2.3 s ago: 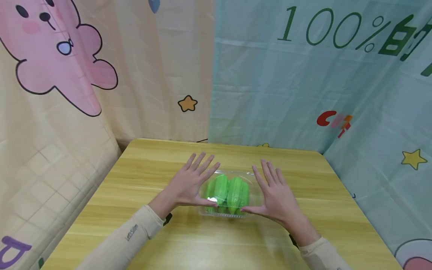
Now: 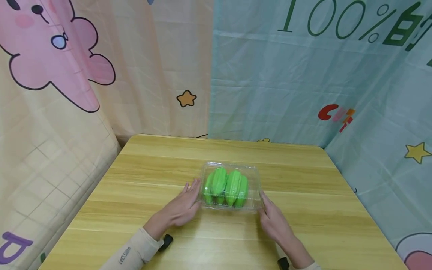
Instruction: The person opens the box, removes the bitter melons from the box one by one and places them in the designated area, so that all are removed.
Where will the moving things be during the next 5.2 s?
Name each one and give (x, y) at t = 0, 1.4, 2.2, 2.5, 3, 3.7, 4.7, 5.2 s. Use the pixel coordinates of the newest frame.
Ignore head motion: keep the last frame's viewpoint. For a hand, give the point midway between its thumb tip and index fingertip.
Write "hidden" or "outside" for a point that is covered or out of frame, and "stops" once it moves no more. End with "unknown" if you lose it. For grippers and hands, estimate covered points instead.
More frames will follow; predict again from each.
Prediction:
left hand: (198, 190) (202, 144) (203, 153) (203, 155) (203, 161) unknown
right hand: (259, 199) (260, 154) (254, 160) (254, 161) (256, 158) (250, 159) (235, 174) (231, 178)

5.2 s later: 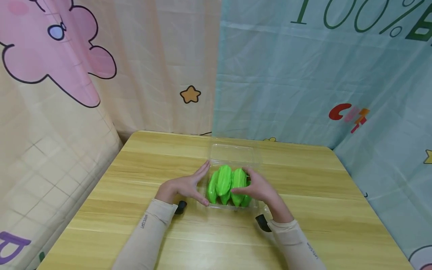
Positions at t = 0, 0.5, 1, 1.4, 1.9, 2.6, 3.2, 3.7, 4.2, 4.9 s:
green bitter melon: (238, 186) (237, 186) (240, 181) (249, 175) (263, 172) (274, 173) (282, 181) (288, 184) stops
right hand: (236, 180) (234, 181) (237, 176) (246, 170) (262, 165) (273, 167) (281, 176) (288, 178) (289, 175) (297, 163)

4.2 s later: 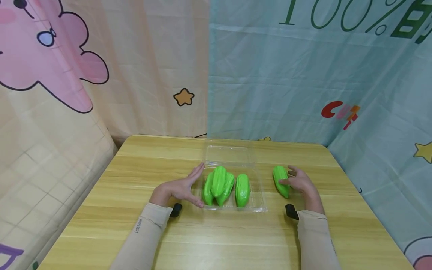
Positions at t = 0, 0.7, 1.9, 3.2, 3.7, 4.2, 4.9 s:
right hand: (284, 174) (291, 161) (260, 166) (241, 182) (238, 187) (238, 186) (240, 181)

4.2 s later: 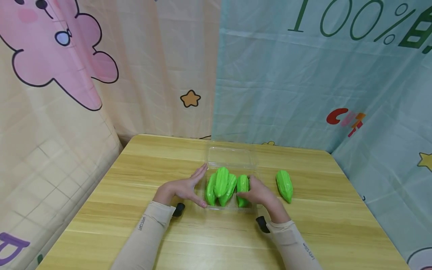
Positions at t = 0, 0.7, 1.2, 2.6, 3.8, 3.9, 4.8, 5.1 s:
green bitter melon: (243, 191) (245, 188) (254, 180) (294, 176) (297, 185) stops
right hand: (242, 188) (244, 183) (252, 175) (296, 173) (299, 181) (299, 181) (308, 174) (309, 170)

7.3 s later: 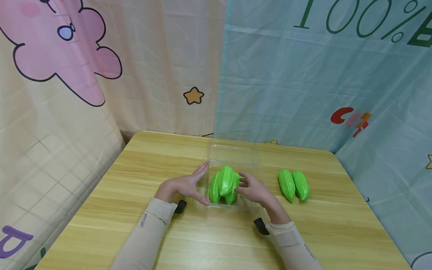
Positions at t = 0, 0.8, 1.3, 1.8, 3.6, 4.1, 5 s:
green bitter melon: (234, 189) (240, 187) (247, 182) (261, 172) (314, 187) stops
right hand: (235, 182) (238, 184) (245, 177) (260, 168) (316, 184) (318, 182) (324, 170)

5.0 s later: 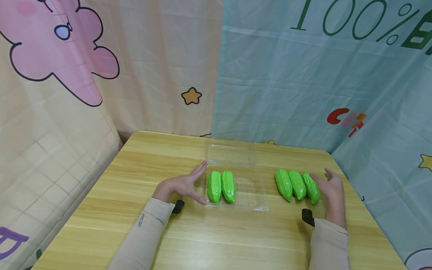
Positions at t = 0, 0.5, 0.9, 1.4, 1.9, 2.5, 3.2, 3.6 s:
green bitter melon: (228, 186) (228, 186) (228, 186) (228, 186) (231, 186) (232, 186) (241, 173) (256, 166)
right hand: (320, 170) (291, 160) (264, 163) (236, 175) (228, 184) (231, 186) (240, 173) (255, 166)

